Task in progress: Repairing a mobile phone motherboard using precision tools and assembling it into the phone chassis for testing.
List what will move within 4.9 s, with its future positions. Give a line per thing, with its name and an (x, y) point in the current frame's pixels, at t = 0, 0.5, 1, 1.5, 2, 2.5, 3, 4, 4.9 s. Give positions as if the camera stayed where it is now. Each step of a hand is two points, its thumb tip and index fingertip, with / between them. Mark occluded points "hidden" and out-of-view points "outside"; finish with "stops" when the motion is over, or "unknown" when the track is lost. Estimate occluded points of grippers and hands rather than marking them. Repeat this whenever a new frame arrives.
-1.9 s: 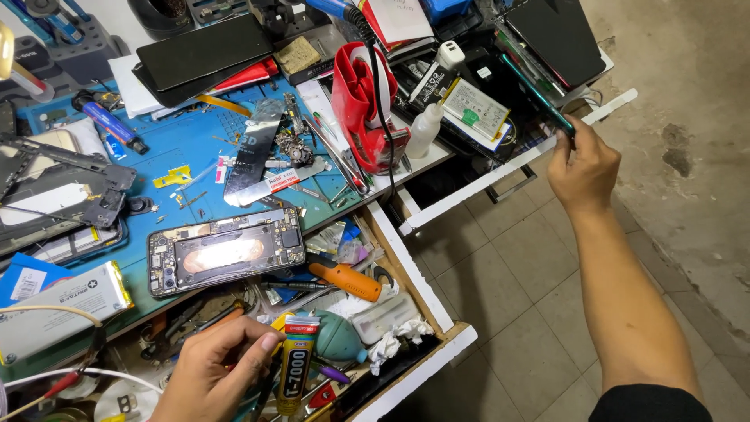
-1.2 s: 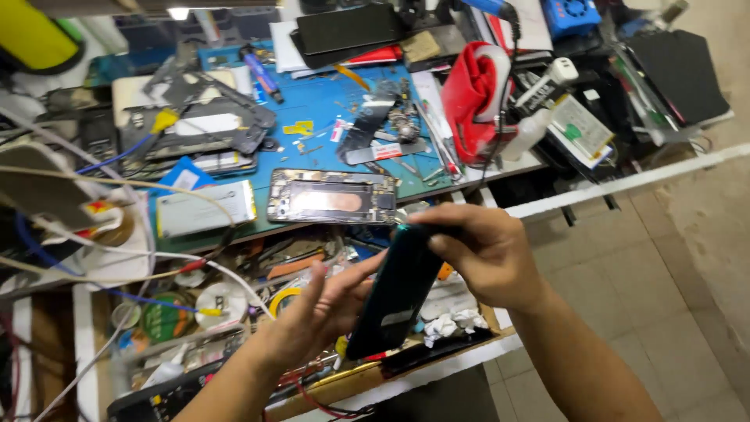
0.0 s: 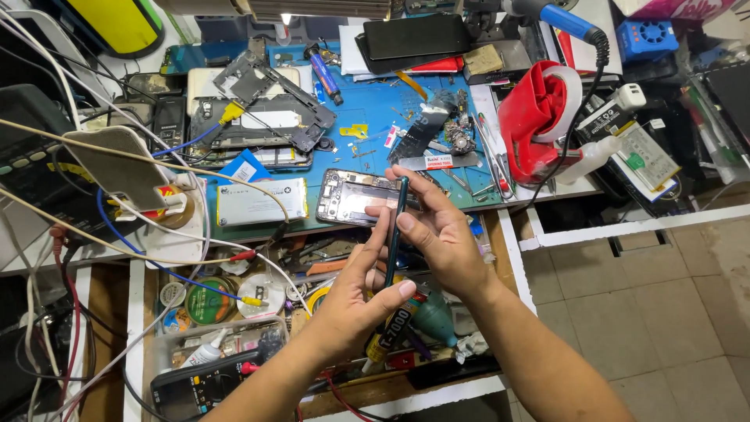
dark teal smartphone: (396, 234) (397, 236) (398, 236) (398, 239) (395, 241) (394, 241) (394, 241) (366, 263) (382, 274)
left hand: (407, 288)/(386, 213) (407, 288)/(385, 212) (409, 291)/(386, 212) (411, 295)/(387, 209) (409, 295)/(385, 212) (408, 294)/(384, 212) (406, 297)/(382, 211) (396, 300)/(391, 252) (408, 305)/(398, 258)
right hand: (401, 218)/(393, 170) (399, 239)/(396, 171) (400, 243)/(398, 167) (397, 248)/(394, 168) (394, 248)/(393, 170) (392, 252)/(392, 170) (390, 254)/(390, 173) (401, 239)/(397, 189) (353, 155)/(343, 157)

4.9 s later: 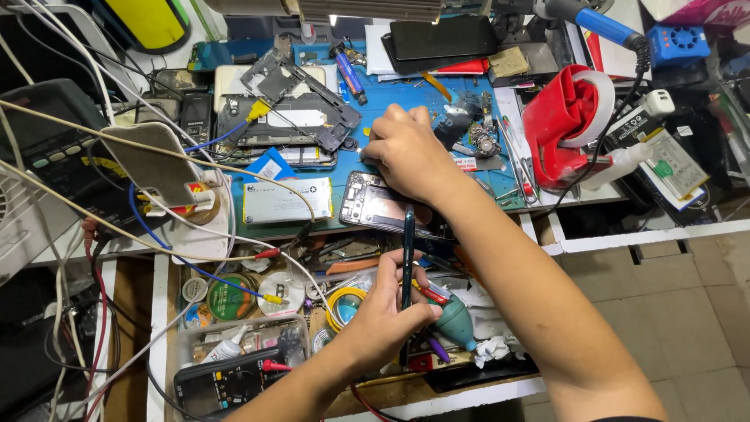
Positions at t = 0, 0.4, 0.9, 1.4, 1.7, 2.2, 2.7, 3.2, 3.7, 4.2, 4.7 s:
dark teal smartphone: (408, 275) (405, 274) (400, 253) (392, 254) (390, 252) (391, 250) (390, 249) (393, 248) stops
tiny silver metal piece: hidden hidden (463, 166) (421, 224) (416, 225) (416, 227) (418, 227) (424, 223) (425, 218) stops
left hand: (435, 308)/(423, 260) (433, 304)/(418, 254) (423, 270)/(400, 239) (421, 265)/(391, 230) (424, 272)/(386, 231) (434, 280)/(387, 230) (430, 283)/(383, 227) (432, 289)/(381, 226) (431, 288)/(381, 224) (428, 287)/(381, 224) (436, 285)/(369, 219)
right hand: (376, 155)/(367, 156) (386, 145)/(380, 154) (454, 182)/(463, 155) (430, 221)/(429, 209) (426, 226)/(424, 214) (425, 229)/(421, 214) (425, 227)/(425, 216) (434, 222)/(429, 213) (438, 216)/(429, 209) (434, 223)/(430, 205) (429, 224)/(432, 205)

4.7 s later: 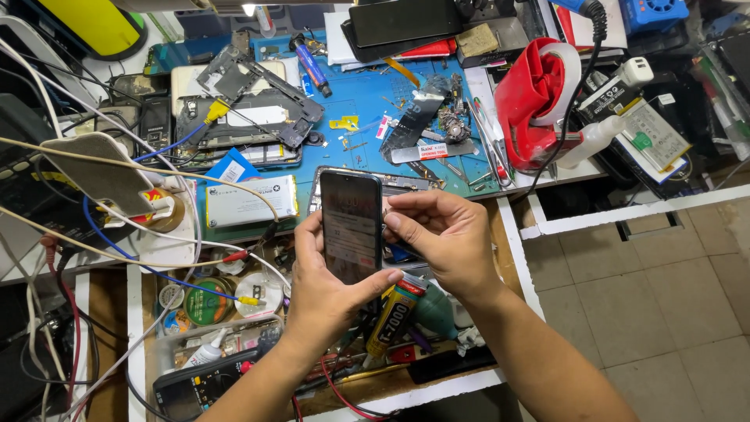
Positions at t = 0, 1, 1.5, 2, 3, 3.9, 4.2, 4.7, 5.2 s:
dark teal smartphone: (352, 237) (350, 235) (352, 235) (357, 238) (370, 254) (369, 253) (369, 254) (372, 262) (369, 270)
left hand: (397, 277)/(330, 214) (388, 269)/(316, 211) (388, 268)/(313, 208) (388, 275)/(327, 210) (397, 290)/(372, 226) (396, 290)/(374, 226) (395, 289)/(376, 231) (394, 290)/(382, 240) (386, 284)/(380, 255)
right hand: (388, 216)/(391, 196) (392, 221)/(398, 187) (392, 227)/(398, 190) (393, 230)/(400, 200) (400, 225)/(388, 185) (392, 224)/(387, 188) (391, 222)/(385, 188) (408, 196)/(395, 180) (333, 155)/(333, 149)

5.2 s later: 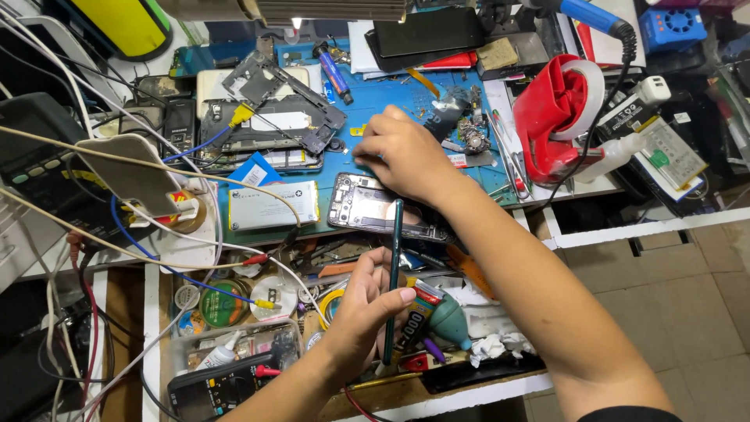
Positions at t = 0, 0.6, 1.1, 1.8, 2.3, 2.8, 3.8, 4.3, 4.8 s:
dark teal smartphone: (394, 277) (380, 263) (375, 254) (379, 257) stops
tiny silver metal piece: hidden (393, 113) (400, 235) (408, 239) (408, 242) (407, 242) hidden hidden hidden
left hand: (412, 291)/(403, 262) (407, 281)/(383, 246) (417, 279)/(368, 240) (426, 283)/(369, 242) (428, 282)/(366, 242) (429, 285)/(367, 242) (429, 293)/(373, 242) stops
right hand: (356, 160)/(356, 155) (400, 113)/(398, 120) (408, 236)/(404, 240) (410, 242)/(414, 245) (409, 244)/(414, 246) (410, 246)/(413, 245) (415, 250)/(415, 249) (414, 250)/(415, 243) (412, 256)/(411, 242)

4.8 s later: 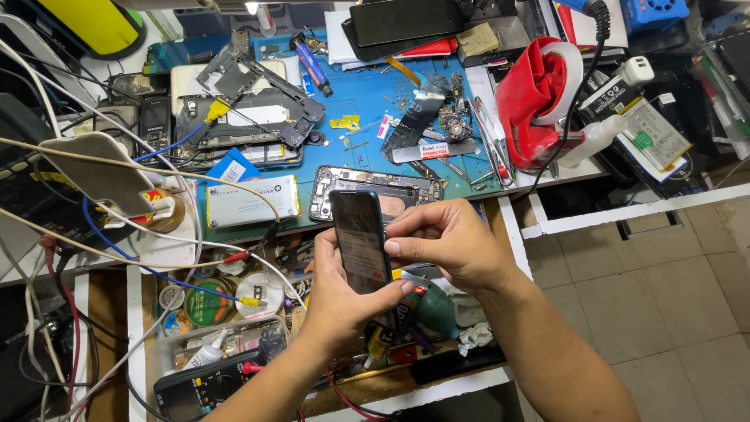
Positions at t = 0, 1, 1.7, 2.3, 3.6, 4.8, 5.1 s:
dark teal smartphone: (362, 250) (359, 249) (357, 247) (356, 245) (358, 245) (368, 227) (376, 226)
left hand: (405, 286)/(356, 237) (405, 284)/(348, 237) (406, 280)/(354, 236) (401, 273)/(349, 232) (394, 265)/(351, 234) (381, 261)/(339, 201) (379, 264)/(338, 201)
right hand: (390, 247)/(390, 233) (388, 242)/(388, 237) (385, 236)/(382, 230) (379, 234)/(377, 222) (389, 242)/(387, 240) (412, 201)/(409, 204) (416, 190)/(415, 194)

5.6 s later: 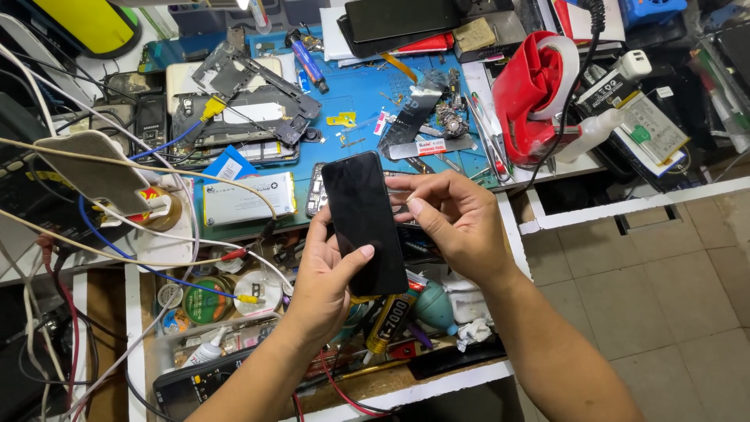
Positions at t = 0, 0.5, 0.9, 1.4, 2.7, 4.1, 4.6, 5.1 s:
left hand: (366, 246)/(342, 202) (370, 251)/(349, 206) (399, 298)/(335, 194) (391, 288)/(324, 187) (400, 291)/(311, 186) (393, 284)/(332, 190) (393, 281)/(335, 190) (395, 280)/(330, 185)
right hand: (410, 200)/(409, 203) (415, 196)/(413, 200) (430, 176)/(430, 179) (428, 177)/(427, 179) (409, 205)/(409, 208) (417, 184)/(416, 187) (419, 180)/(420, 182) (423, 176)/(423, 179)

